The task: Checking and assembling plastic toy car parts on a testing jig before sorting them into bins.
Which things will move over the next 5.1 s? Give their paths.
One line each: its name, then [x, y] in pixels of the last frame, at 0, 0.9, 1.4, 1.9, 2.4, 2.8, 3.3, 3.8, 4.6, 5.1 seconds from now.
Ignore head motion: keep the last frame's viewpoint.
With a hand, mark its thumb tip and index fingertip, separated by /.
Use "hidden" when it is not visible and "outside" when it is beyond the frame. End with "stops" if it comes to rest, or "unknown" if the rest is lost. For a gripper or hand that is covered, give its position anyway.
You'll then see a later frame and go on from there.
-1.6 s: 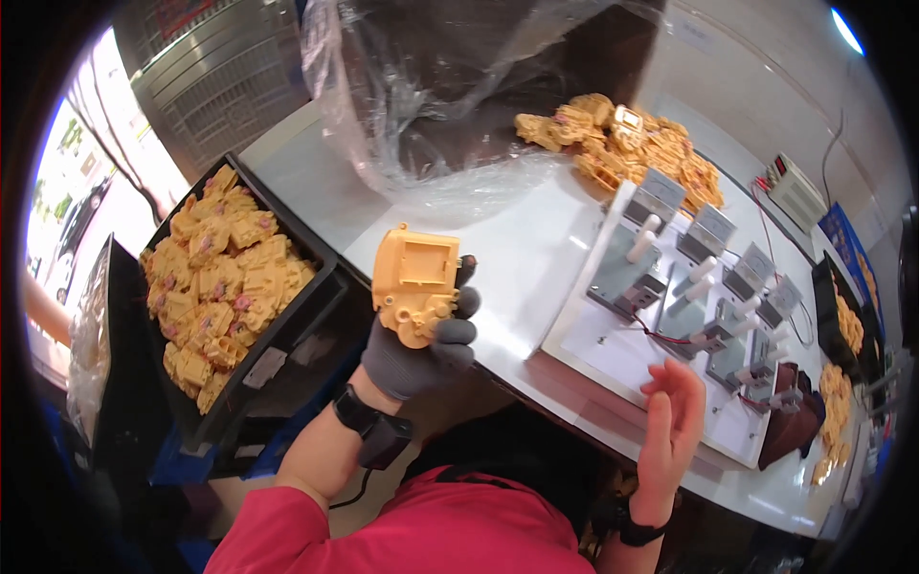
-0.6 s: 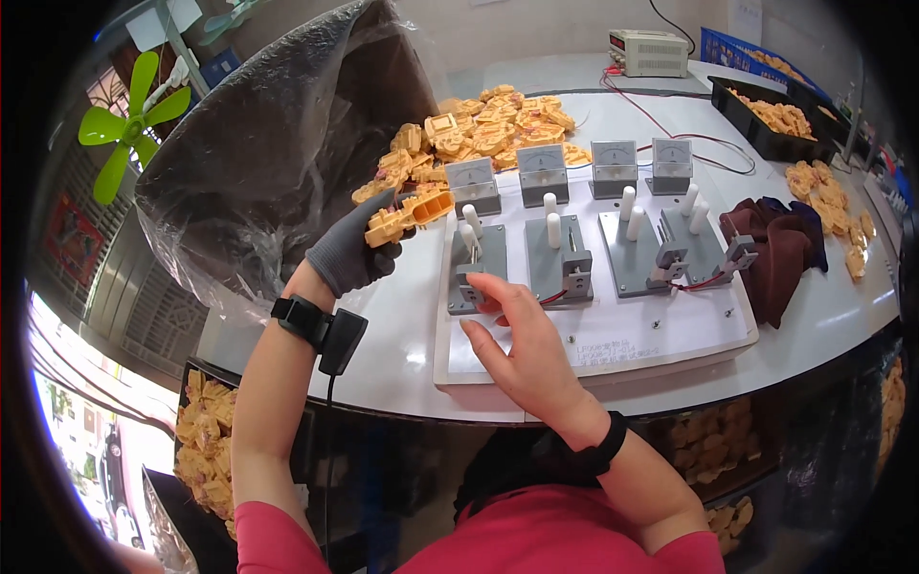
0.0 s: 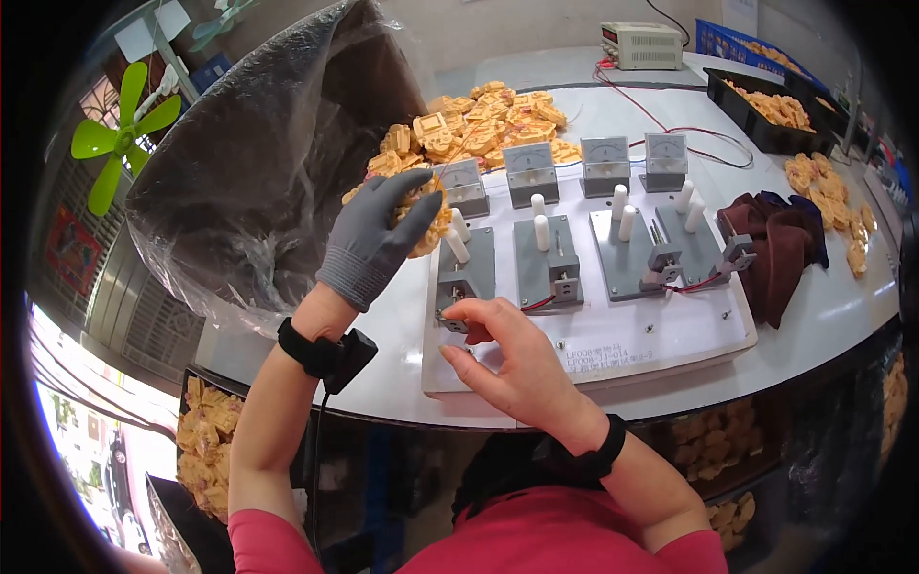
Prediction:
yellow plastic toy gearbox: [425, 218] [460, 245] stops
yellow plastic toy gearbox: [364, 195] [364, 195] [378, 212] [359, 311] [354, 325] [348, 319] [329, 339] [330, 351] [452, 183] [534, 192]
left hand: [427, 200]/[421, 176] [372, 227]/[357, 201] [371, 231]/[360, 212] [323, 302]/[358, 290] [335, 316]/[360, 318] [334, 322]/[365, 308] [324, 348]/[353, 328] [320, 348]/[354, 326] [429, 163]/[448, 178] [528, 173]/[516, 154]
right hand: [452, 355]/[453, 315] [483, 361]/[492, 310] [486, 366]/[485, 322] [528, 350]/[525, 314] [593, 300]/[596, 265] [591, 304]/[591, 265] [586, 305]/[592, 266] [578, 307]/[584, 268] [553, 330]/[563, 303] [555, 326]/[563, 298]

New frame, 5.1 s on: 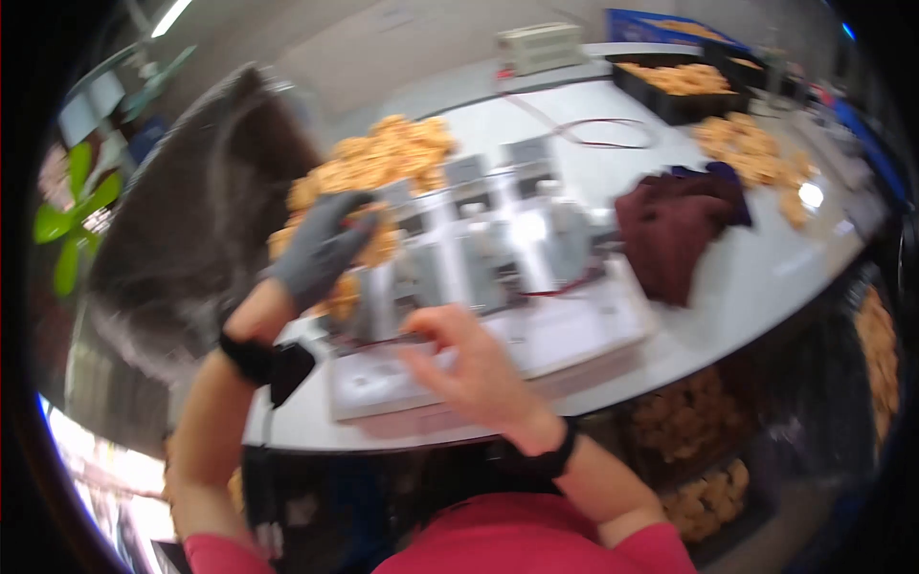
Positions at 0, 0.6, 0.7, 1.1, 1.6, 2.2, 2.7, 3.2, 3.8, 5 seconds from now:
yellow plastic toy gearbox: [373, 234] [352, 259] [361, 251] [405, 230] [364, 248] [373, 255] [383, 276] stops
yellow plastic toy gearbox: [291, 243] [291, 243] [291, 243] [291, 243] [291, 243] [291, 243] [291, 243] [293, 251] [267, 285] [341, 396]
left hand: [365, 218]/[361, 200] [322, 266]/[346, 224] [328, 259]/[355, 217] [370, 246]/[385, 219] [367, 252]/[376, 224] [371, 247]/[370, 236] [347, 265]/[352, 218] [283, 270]/[270, 245] [258, 300]/[247, 274] [320, 422]/[337, 382]
right hand: [402, 356]/[405, 329] [381, 353]/[387, 330] [387, 348]/[394, 326] [397, 340]/[400, 318] [407, 342]/[405, 327] [411, 341]/[409, 326] [429, 333]/[434, 304] [448, 372]/[454, 365] [442, 373]/[444, 367] [432, 405]/[428, 346]

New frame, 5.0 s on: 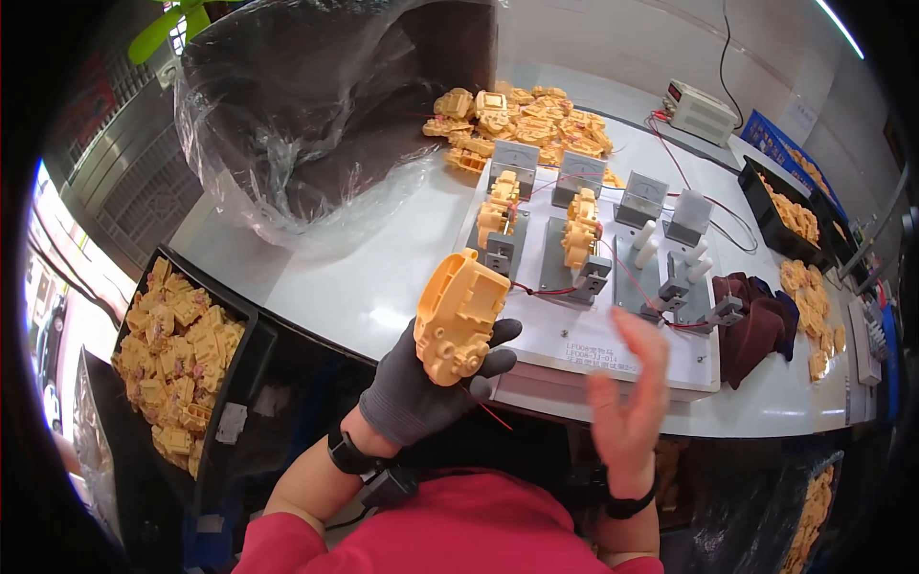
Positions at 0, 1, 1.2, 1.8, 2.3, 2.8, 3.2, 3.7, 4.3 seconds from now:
yellow plastic toy gearbox: [459, 316] [643, 194] [674, 180] [661, 189] [643, 242] [654, 245] stops
left hand: [450, 334]/[488, 303] [610, 246]/[653, 179] [658, 197]/[680, 165] [669, 222]/[664, 172] [663, 239]/[662, 213] [654, 246]/[640, 201] [397, 315]/[396, 276] [419, 310]/[429, 295] [422, 318]/[432, 299]
right hand: [592, 372]/[623, 321] [658, 326]/[669, 312] [654, 326]/[668, 313] [649, 331]/[665, 314] [648, 327]/[665, 311] [669, 319]/[689, 299] [679, 329]/[682, 318] [646, 359]/[647, 353] [647, 359]/[650, 353]

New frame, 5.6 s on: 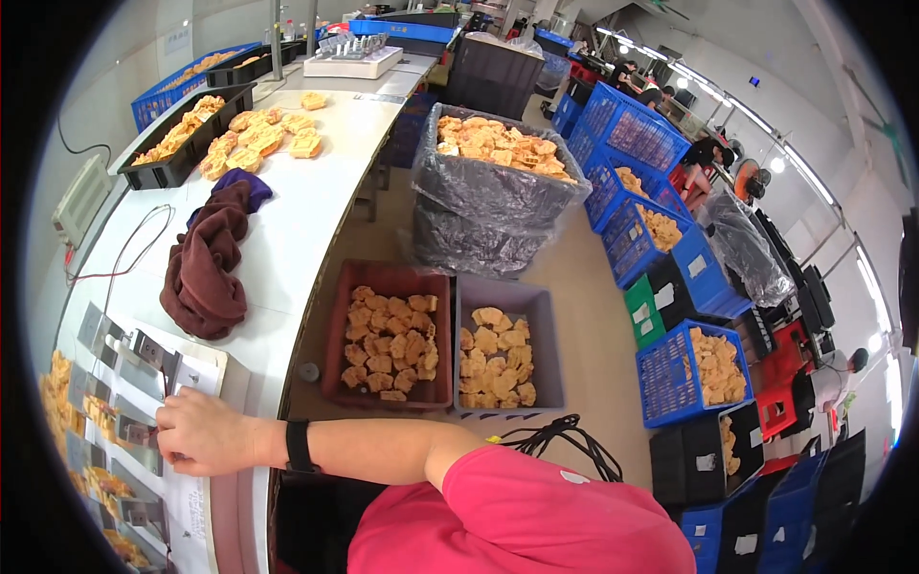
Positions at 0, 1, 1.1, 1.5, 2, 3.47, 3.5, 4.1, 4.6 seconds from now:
right hand: [182, 464]/[187, 461] [185, 462]/[186, 452] [184, 465]/[185, 456] [183, 463]/[183, 454] [167, 446]/[194, 439] [174, 457]/[174, 451] [175, 457]/[174, 450] outside unknown

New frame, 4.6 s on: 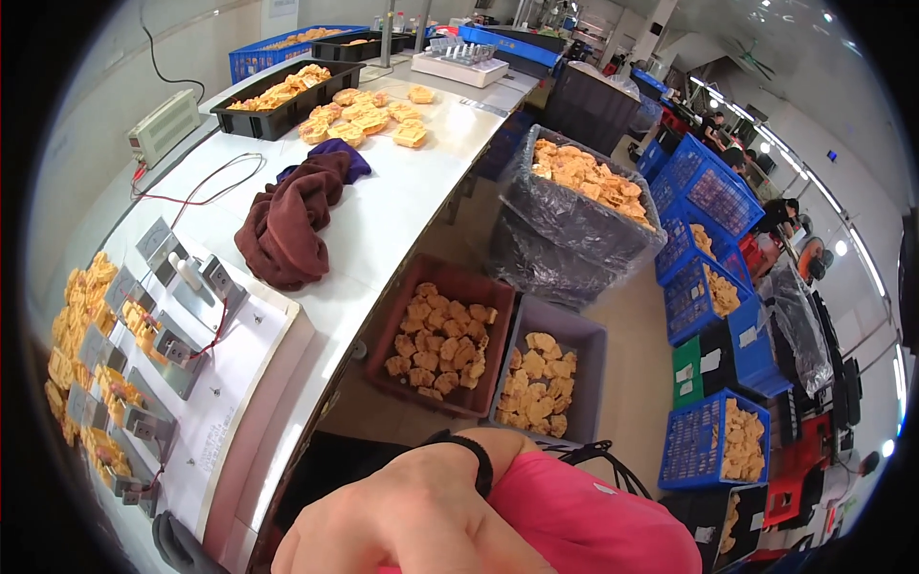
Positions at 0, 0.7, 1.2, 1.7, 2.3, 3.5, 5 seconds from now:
right hand: outside outside [218, 385]/[221, 374] [211, 396]/[215, 387] [208, 399]/[214, 388] [277, 567]/[279, 555] [386, 553]/[382, 540]

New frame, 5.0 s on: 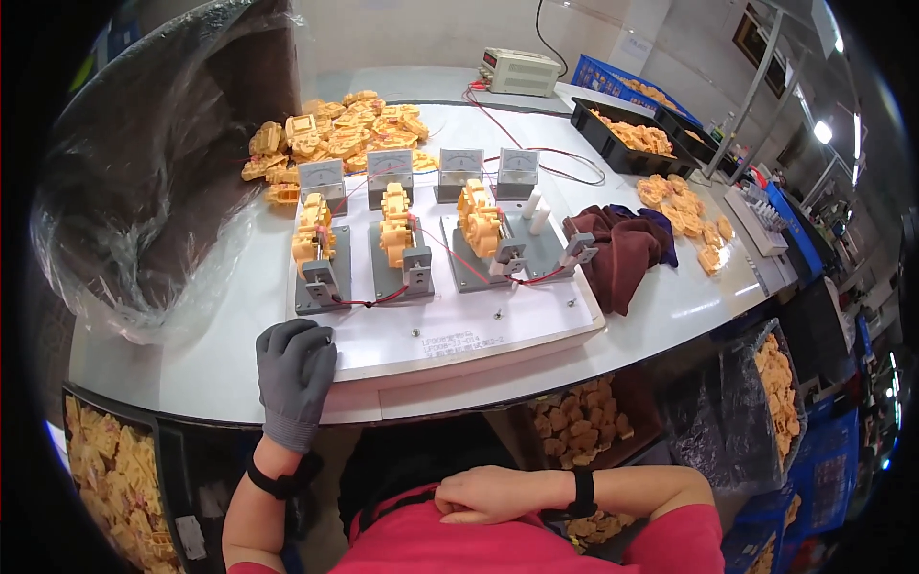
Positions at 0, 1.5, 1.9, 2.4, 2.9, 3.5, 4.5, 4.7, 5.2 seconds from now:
right hand: [444, 516]/[451, 506] [509, 323]/[509, 313] [510, 330]/[512, 317] [506, 326]/[511, 318] [501, 326]/[508, 318] [508, 328]/[513, 318] [463, 328]/[459, 317] [530, 306]/[526, 299] [521, 314]/[520, 309]

